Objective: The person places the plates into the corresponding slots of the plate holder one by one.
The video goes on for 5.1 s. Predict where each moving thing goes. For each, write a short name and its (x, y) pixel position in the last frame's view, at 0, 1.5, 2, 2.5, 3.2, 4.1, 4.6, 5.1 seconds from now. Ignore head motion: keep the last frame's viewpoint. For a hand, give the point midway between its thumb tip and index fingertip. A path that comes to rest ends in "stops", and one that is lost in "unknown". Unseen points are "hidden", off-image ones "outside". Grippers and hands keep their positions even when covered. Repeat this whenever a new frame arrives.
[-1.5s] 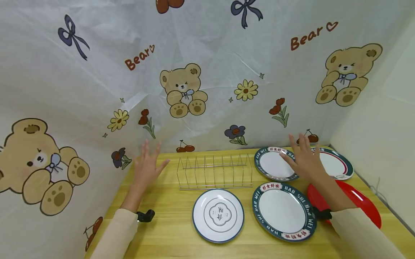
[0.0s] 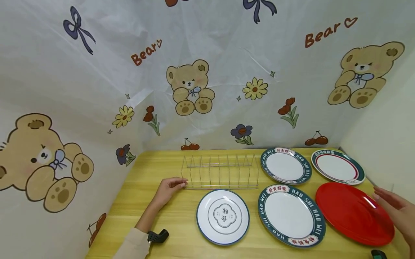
red plate: (354, 214) (353, 208) (356, 206) (359, 204) (339, 180) (281, 161) (252, 157) (230, 151)
right hand: (381, 192) (382, 208) unknown

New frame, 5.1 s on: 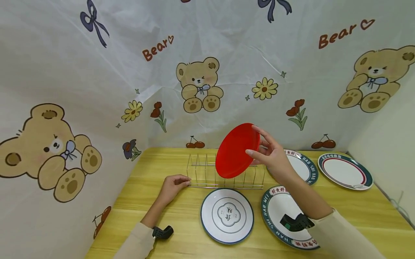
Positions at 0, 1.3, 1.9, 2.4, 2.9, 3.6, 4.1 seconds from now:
red plate: (237, 150) (204, 156) (202, 160) stops
right hand: (254, 139) (202, 149) (199, 153) (214, 164) (242, 177) (298, 182) (316, 187)

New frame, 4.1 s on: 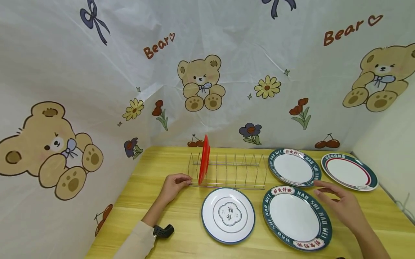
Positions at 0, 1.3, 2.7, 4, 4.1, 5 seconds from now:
white plate with green lettered rim: (297, 218) (301, 218) (298, 216) (286, 180) (282, 178) (246, 159)
right hand: (319, 188) (318, 200) (324, 199) (322, 174) (318, 171) (272, 150)

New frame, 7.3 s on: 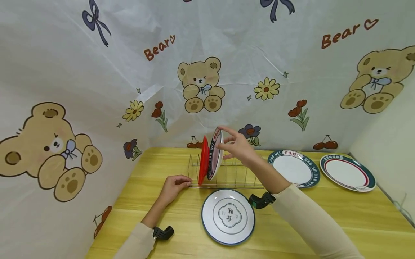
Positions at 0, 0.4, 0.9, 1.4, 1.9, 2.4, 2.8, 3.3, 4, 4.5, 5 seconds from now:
right hand: (220, 136) (215, 140) (215, 143) (218, 153) (233, 178) (246, 194) (252, 197) (248, 203) (246, 202) (245, 203) (245, 198)

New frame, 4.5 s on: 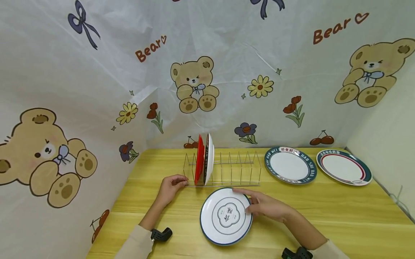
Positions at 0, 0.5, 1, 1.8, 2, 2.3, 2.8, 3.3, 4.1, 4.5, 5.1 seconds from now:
white plate with thin blue rim: (226, 216) (226, 211) (228, 205) (239, 189) (242, 178) (240, 168) (230, 155) (222, 155) (218, 160) stops
right hand: (242, 201) (242, 197) (244, 188) (255, 171) (258, 163) (254, 154) (241, 145) (228, 148) (221, 151) (237, 151) (274, 149)

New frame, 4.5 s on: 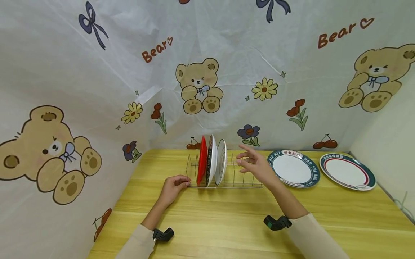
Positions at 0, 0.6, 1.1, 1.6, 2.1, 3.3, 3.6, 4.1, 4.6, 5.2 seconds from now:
white plate with green lettered rim: (294, 169) (294, 169) (294, 169) (294, 169) (294, 169) (292, 168) (292, 167) (290, 165) (293, 162) (298, 154)
right hand: (241, 153) (278, 152) (304, 152) (324, 159) (322, 168) (312, 168) (311, 167) (312, 161) (314, 156) (321, 147)

